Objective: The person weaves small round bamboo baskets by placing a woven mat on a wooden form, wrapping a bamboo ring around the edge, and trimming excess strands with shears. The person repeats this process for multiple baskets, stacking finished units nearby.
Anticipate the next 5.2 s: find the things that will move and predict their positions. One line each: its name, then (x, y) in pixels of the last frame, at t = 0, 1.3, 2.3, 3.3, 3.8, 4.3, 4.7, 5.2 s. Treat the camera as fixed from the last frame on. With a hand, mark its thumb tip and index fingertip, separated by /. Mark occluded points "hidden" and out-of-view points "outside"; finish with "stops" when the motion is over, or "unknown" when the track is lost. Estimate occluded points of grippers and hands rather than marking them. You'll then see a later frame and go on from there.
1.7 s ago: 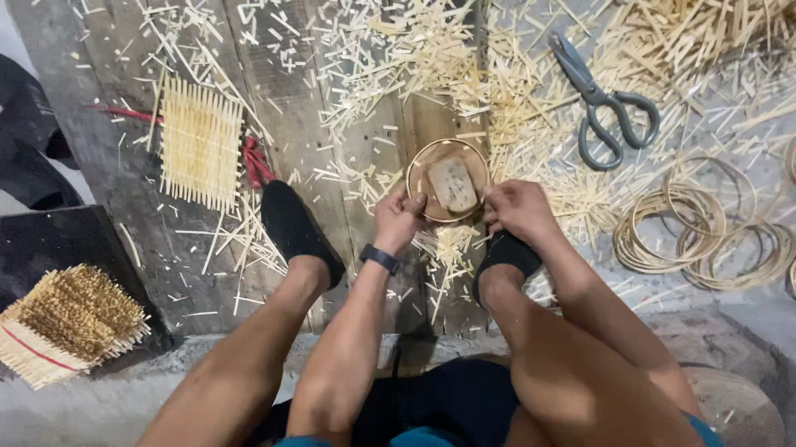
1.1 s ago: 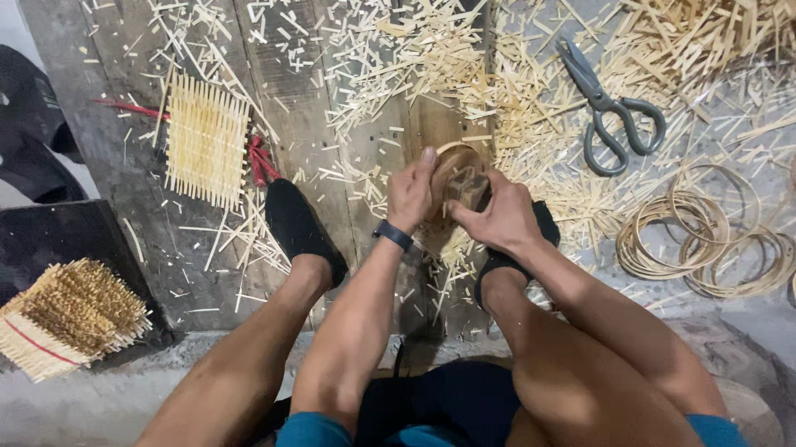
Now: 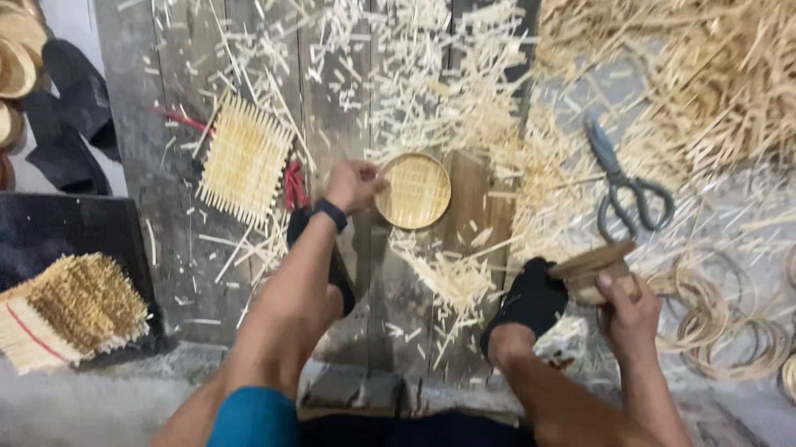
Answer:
round wooden form with block handle: (597, 269) (456, 220) (456, 220) (456, 220) (456, 220) (456, 220) hidden hidden
woven bamboo mat: (245, 161) (241, 142) (285, 131) (236, 102) (283, 117) (423, 174) (457, 208) (460, 209)
red plastic ribbon: (294, 184) (294, 184) (294, 184) (294, 184) (609, 6) hidden hidden hidden
left hand: (383, 180)/(379, 171) (297, 164)/(260, 140) (281, 177)/(268, 185) (253, 149)/(254, 142) (300, 154)/(304, 148) (371, 178)/(370, 164) (419, 213)/(410, 184) (418, 215)/(394, 192)
right hand: (606, 280)/(604, 270) (516, 239)/(508, 238) (524, 240)/(517, 240) (378, 187)/(365, 162) (640, 123)/(668, 87) (579, 206)/(573, 190) (497, 214)/(509, 210) (495, 218)/(510, 212)

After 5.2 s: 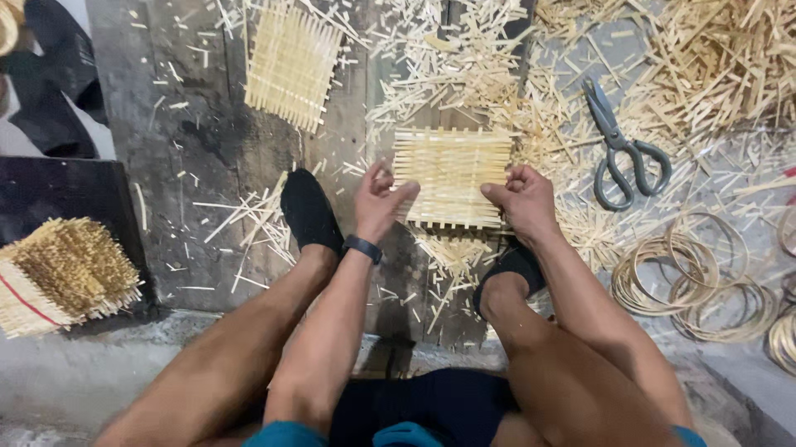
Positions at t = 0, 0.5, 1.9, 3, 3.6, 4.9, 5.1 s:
woven bamboo mat: (453, 178) (455, 178) (469, 187) stops
thin bamboo ring: hidden hidden (583, 342) (467, 238) (467, 194) stops
left hand: (409, 188)/(385, 166) (441, 225)/(437, 223) (527, 248)/(533, 275) (427, 171)/(420, 193) (426, 175)/(424, 171) (432, 186)/(424, 180) (429, 186)/(421, 180)
right hand: (487, 190)/(502, 184) (488, 189)/(503, 183) (570, 282)/(587, 274) (525, 188)/(517, 216) (516, 189)/(520, 185) (513, 186)/(519, 180) (512, 185)/(517, 179)

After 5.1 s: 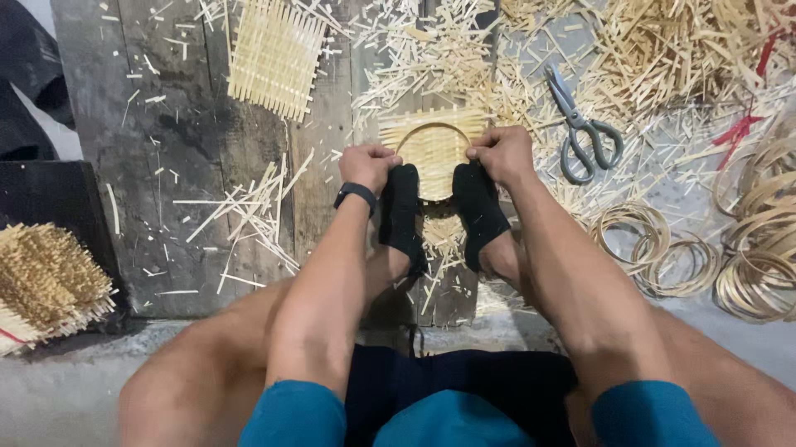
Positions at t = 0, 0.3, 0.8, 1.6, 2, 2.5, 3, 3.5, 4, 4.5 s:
round wooden form with block handle: hidden hidden hidden hidden hidden (451, 171) (444, 153) (447, 147) (448, 145) (458, 144)
large metal shears: (578, 124) (578, 124) (578, 124) (578, 124) (578, 124) (578, 124) (560, 138) (535, 174) (524, 169) (517, 150)
woven bamboo mat: (434, 154) (434, 154) (445, 144) (432, 154) (422, 151) (462, 134) (449, 151) (451, 145) (450, 140) (458, 138)
thin bamboo ring: (434, 161) (434, 154) (438, 152) (429, 161) (422, 156) (460, 137) (446, 152) (449, 146) (448, 141) (456, 139)
left hand: (398, 158)/(389, 153) (409, 132)/(398, 128) (433, 110)/(434, 112) (421, 121)/(401, 108) (395, 136)/(395, 145) (435, 142)/(439, 123) (456, 179)/(436, 132) (451, 173)/(452, 125) (467, 165)/(442, 127) (470, 166)/(453, 120)
right hand: (472, 152)/(476, 146) (451, 165)/(455, 175) (437, 186)/(433, 201) (436, 100)/(442, 104) (400, 118)/(423, 122) (657, 128)/(663, 124) (561, 184)/(577, 161) (515, 189)/(519, 196) (516, 185)/(535, 178) (525, 170)/(544, 154)

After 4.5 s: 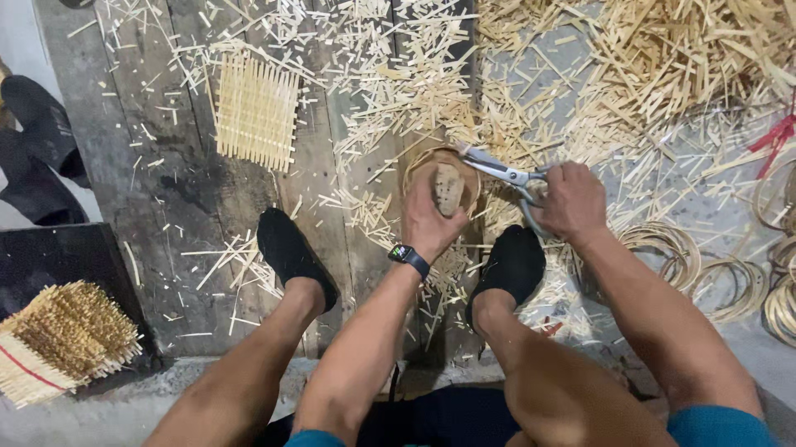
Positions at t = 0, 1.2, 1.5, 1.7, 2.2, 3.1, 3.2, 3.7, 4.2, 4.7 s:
round wooden form with block handle: (444, 186) (441, 193) (445, 193) (450, 195) (445, 198) (442, 207) (450, 219) (452, 212) (444, 221) (441, 215)
large metal shears: (519, 179) (514, 179) (517, 178) (503, 175) (517, 185) (578, 153) stops
woven bamboo mat: (442, 181) (439, 190) (445, 192) (450, 194) (445, 197) (443, 204) (449, 212) (449, 217) (444, 222) (441, 215)
thin bamboo ring: (442, 181) (439, 190) (445, 192) (450, 194) (445, 197) (443, 204) (449, 212) (449, 217) (444, 222) (441, 215)
left hand: (459, 207)/(436, 163) (463, 218)/(448, 182) (446, 222)/(452, 188) (445, 225)/(459, 193) (439, 221)/(436, 176) (431, 178)/(420, 167) (440, 185)/(436, 174) (425, 185)/(429, 182) (414, 223)/(421, 226) (417, 232)/(424, 228)
right hand: (530, 199)/(551, 181) (528, 199)/(552, 183) (534, 190)/(551, 175) (522, 193)/(544, 169) (526, 200)/(550, 178) (538, 195)/(557, 175) (501, 205)/(507, 189) (485, 211)/(481, 213) (480, 221)/(481, 222) (472, 221)/(474, 229)

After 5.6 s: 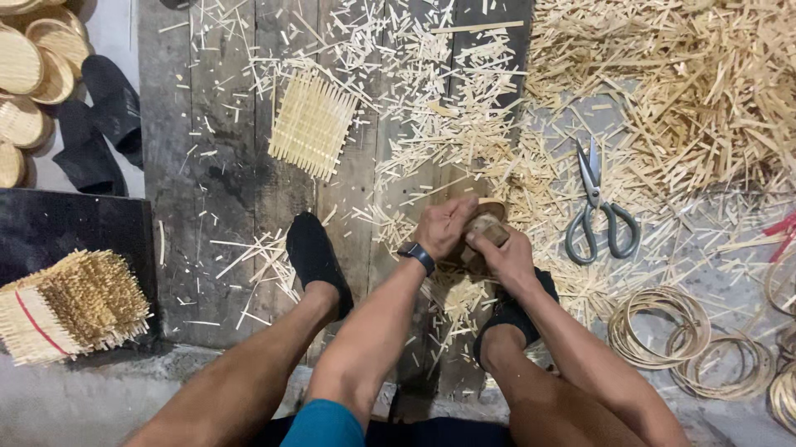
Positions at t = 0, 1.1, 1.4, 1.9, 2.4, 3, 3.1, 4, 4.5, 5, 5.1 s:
round wooden form with block handle: (483, 233) (477, 240) (457, 236) (457, 218) hidden hidden hidden hidden hidden hidden hidden
large metal shears: (596, 202) (596, 202) (596, 202) (596, 202) (596, 202) (596, 202) (596, 202) (612, 208) (630, 209) stops
woven bamboo mat: (312, 124) (312, 124) (309, 121) (353, 118) (455, 226) (457, 222) (455, 221) (471, 214) stops
thin bamboo ring: hidden hidden hidden hidden hidden hidden hidden hidden (740, 335) (604, 297) (576, 313)
left hand: (472, 201)/(469, 201) (462, 212)/(461, 214) (356, 153)/(327, 133) (369, 174)/(367, 173) (422, 231)/(401, 212) (423, 221)/(412, 214) (423, 220)/(409, 208) (439, 255)/(438, 255) (501, 286)/(502, 282) (545, 260)/(565, 256) (525, 263)/(546, 263)
right hand: (472, 237)/(477, 237) (517, 231)/(494, 233) (487, 248)/(483, 244) (512, 225)/(504, 232) (485, 227)/(504, 236) (486, 222)/(498, 223) (486, 221)/(499, 222) (632, 244)/(658, 239) (699, 342)/(706, 343) (603, 365)/(608, 349) (584, 386)/(599, 366)

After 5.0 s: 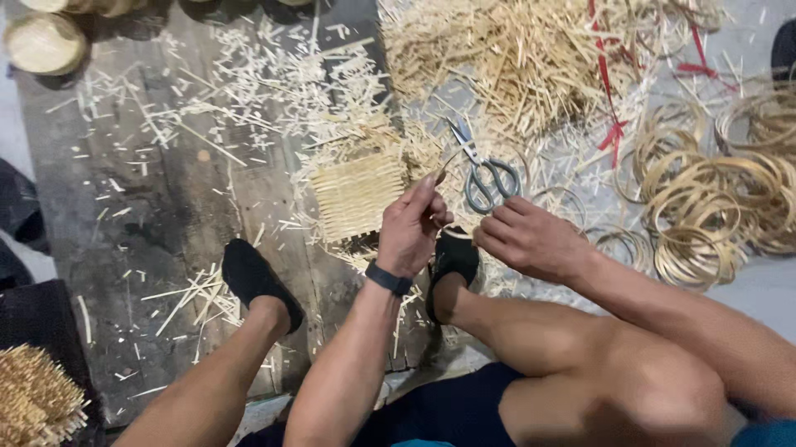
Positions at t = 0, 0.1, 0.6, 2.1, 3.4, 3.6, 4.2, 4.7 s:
thin bamboo ring: (473, 196) (452, 205) (435, 213) (351, 244) hidden hidden hidden hidden
thin bamboo ring: hidden hidden hidden hidden hidden (537, 204) (445, 264) (391, 204)
left hand: (424, 185)/(439, 181) (409, 188)/(425, 186) (394, 223)/(406, 210) (281, 196)/(300, 191) (380, 178)/(379, 177) (448, 136)/(458, 158) (363, 183)/(408, 214) (327, 178)/(346, 186)
right hand: (492, 248)/(489, 232) (473, 250)/(474, 225) (452, 208)/(455, 190) (360, 262)/(352, 218) (571, 167)/(560, 162) (532, 161)/(517, 154) (400, 232)/(411, 223) (428, 154)/(415, 172)

